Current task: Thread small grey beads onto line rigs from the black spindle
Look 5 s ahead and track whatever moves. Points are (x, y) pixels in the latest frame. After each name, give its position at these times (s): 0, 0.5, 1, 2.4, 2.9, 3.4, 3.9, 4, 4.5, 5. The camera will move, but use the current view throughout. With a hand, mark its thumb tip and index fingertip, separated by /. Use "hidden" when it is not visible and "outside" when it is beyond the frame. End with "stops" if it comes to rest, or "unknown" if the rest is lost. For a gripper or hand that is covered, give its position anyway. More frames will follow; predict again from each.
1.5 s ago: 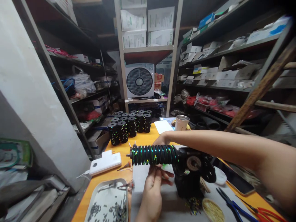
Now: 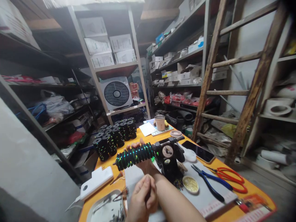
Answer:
bunch of thin clear fishing lines: (146, 175) (144, 175) (142, 170) (149, 177) (149, 184) (139, 184) (140, 188) (141, 188) (136, 188) (137, 188)
left hand: (149, 176)/(152, 187) (144, 175)/(149, 186) (140, 167)/(145, 179) (146, 169)/(150, 189) (153, 189)/(158, 208) unknown

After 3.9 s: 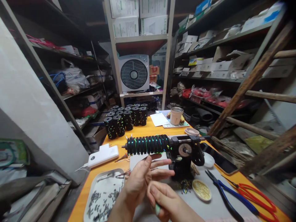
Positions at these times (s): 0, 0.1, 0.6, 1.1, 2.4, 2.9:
bunch of thin clear fishing lines: (149, 180) (150, 180) (144, 178) (145, 179) (154, 183) (165, 181)
left hand: (151, 154)/(163, 158) (151, 154)/(162, 158) (131, 158)/(135, 159) (136, 167)/(143, 167) (140, 169)/(140, 168) (167, 169)/(170, 166)
right hand: (150, 185)/(154, 202) (151, 186)/(154, 204) (149, 186)/(153, 204) (148, 186)/(153, 203) (156, 191)/(160, 211) (168, 215)/(165, 216)

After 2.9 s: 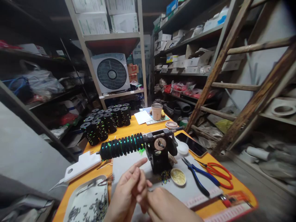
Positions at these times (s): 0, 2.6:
bunch of thin clear fishing lines: (140, 179) (132, 182)
left hand: (140, 168)/(145, 163) (136, 189)/(137, 202)
right hand: (144, 212)/(142, 214) outside

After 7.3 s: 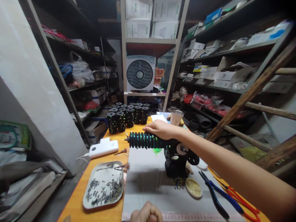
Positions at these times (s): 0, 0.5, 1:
right hand: (145, 135)/(145, 132) (144, 136)/(143, 134) (123, 135)/(122, 131)

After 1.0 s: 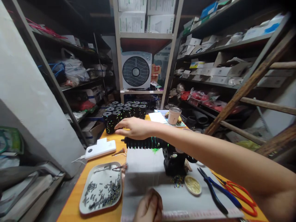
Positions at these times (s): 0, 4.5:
bunch of thin clear fishing lines: (150, 179) (145, 150)
left hand: (157, 196)/(159, 210) (128, 147)/(127, 129)
right hand: (120, 136)/(118, 131) (145, 152)/(150, 162)

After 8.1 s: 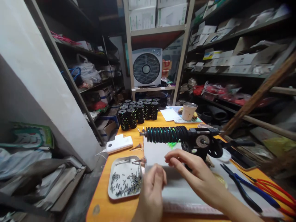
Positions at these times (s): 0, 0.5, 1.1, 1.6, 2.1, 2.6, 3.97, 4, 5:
bunch of thin clear fishing lines: (162, 162) (157, 148) (158, 163) (156, 209) (150, 214) (156, 195) (155, 199) (156, 200) (157, 204)
small orange-handled metal tool: (140, 162) (140, 162) (140, 162) (140, 162) (140, 162) (144, 162) (142, 203) (142, 203) (144, 211)
left hand: (159, 166)/(163, 186) (152, 166)/(155, 165) (160, 159)/(156, 165) (159, 216)/outside outside (144, 160)/(146, 161) (147, 205)/(148, 213) (146, 208)/(148, 215) (148, 214)/outside
right hand: (171, 162)/(166, 165) (157, 149)/(154, 161) (178, 220)/outside outside (159, 220)/(154, 218) (159, 201)/(158, 202) (163, 200)/(158, 202) (163, 200)/(158, 203) (164, 207)/(160, 210)

